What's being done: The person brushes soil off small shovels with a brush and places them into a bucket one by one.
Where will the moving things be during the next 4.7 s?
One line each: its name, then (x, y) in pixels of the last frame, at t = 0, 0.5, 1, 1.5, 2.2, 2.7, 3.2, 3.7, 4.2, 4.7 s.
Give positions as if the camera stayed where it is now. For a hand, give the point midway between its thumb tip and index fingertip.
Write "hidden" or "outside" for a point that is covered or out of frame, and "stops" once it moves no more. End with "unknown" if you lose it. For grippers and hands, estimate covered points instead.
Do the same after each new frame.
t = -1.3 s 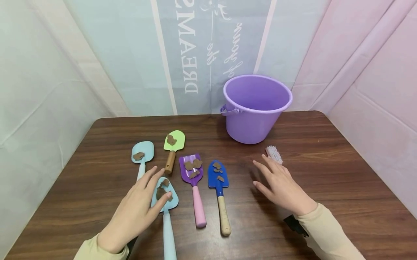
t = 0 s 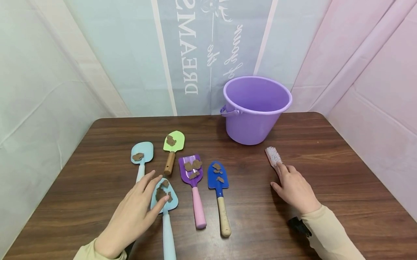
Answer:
pink brush with white bristles: (277, 162) (277, 164) (278, 165) (278, 165) (275, 170) (274, 170) (274, 170) (272, 165) (271, 164) (270, 163)
left hand: (167, 190) (171, 193) (183, 198) (206, 205) (220, 207) (219, 217) (221, 216) (225, 215) (224, 214) (223, 211)
right hand: (280, 175) (285, 174) (288, 176) (290, 178) (293, 189) (289, 188) (288, 185) (287, 178) (285, 176) (284, 176)

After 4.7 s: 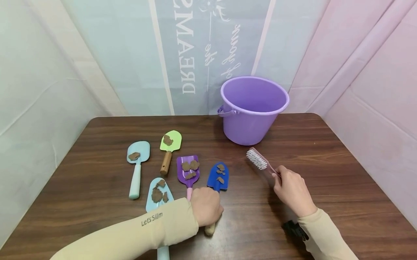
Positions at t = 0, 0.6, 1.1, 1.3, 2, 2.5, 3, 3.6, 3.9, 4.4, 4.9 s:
pink brush with white bristles: (266, 164) (265, 164) (264, 161) (263, 159) (258, 157) (247, 162) (234, 172) (229, 180) (231, 178) (237, 172) (242, 167)
dark blue shovel with wooden handle: (216, 190) (215, 188) (211, 188) (207, 190) (204, 192) (203, 192) (204, 193) (204, 195) (206, 197) stops
left hand: (219, 212) (215, 208) (209, 207) (205, 208) (200, 212) (201, 209) (201, 212) (202, 213) (202, 214) stops
right hand: (280, 177) (279, 176) (277, 174) (277, 173) (271, 170) (263, 174) (251, 182) (246, 190) (246, 189) (253, 185) (257, 179)

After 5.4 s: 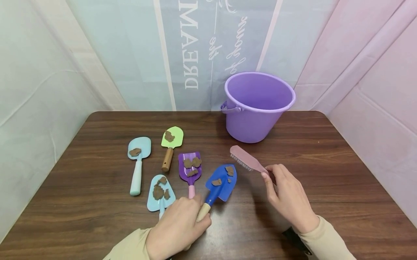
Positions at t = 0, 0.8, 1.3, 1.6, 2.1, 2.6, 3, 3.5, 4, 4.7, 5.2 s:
pink brush with white bristles: (253, 163) (229, 190) (235, 181) (238, 178) (244, 171) (250, 166) (244, 172) (235, 184) (242, 176) (251, 166) (255, 167)
right hand: (269, 174) (246, 199) (252, 192) (255, 189) (260, 184) (267, 178) (260, 185) (251, 195) (260, 188) (268, 180) (272, 180)

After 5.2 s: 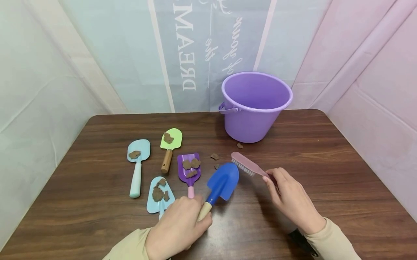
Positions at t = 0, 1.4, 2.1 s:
pink brush with white bristles: (253, 167) (266, 176) (273, 179)
dark blue shovel with wooden handle: (211, 199) (221, 152) (226, 134)
left hand: (206, 217) (217, 167) (218, 148)
right hand: (270, 179) (284, 189) (290, 193)

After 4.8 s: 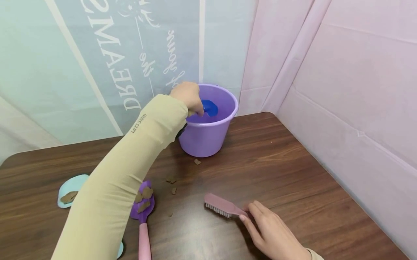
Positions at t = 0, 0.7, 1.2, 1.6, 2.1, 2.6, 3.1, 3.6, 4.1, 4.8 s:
pink brush with white bristles: (231, 208) (229, 209) (230, 207) (229, 208) (226, 213) (225, 214) (224, 213) (215, 213) (207, 214) (200, 216)
dark blue shovel with wooden handle: (205, 109) (200, 118) hidden hidden hidden (196, 117) stops
left hand: (200, 109) (193, 115) (195, 116) (194, 115) (185, 116) (168, 135) (153, 179) (130, 226) (125, 256) (129, 257)
right hand: (245, 219) (243, 220) (245, 219) (244, 220) (241, 226) (240, 227) (240, 225) (232, 226) (226, 227) (218, 229)

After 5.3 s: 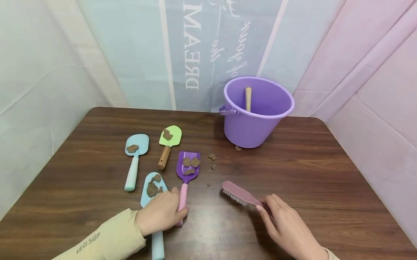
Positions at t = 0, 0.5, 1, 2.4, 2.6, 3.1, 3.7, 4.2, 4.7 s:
pink brush with white bristles: (246, 196) (243, 197) (238, 192) (238, 184) (243, 181) (248, 175) (225, 202) (232, 193) (240, 182)
purple shovel with pink handle: (185, 184) (187, 180) (188, 184) (204, 204) stops
left hand: (184, 206) (180, 202) (179, 207) (194, 230) stops
right hand: (262, 210) (260, 210) (253, 206) (251, 195) (257, 193) (264, 189) (239, 211) (246, 204) (255, 196)

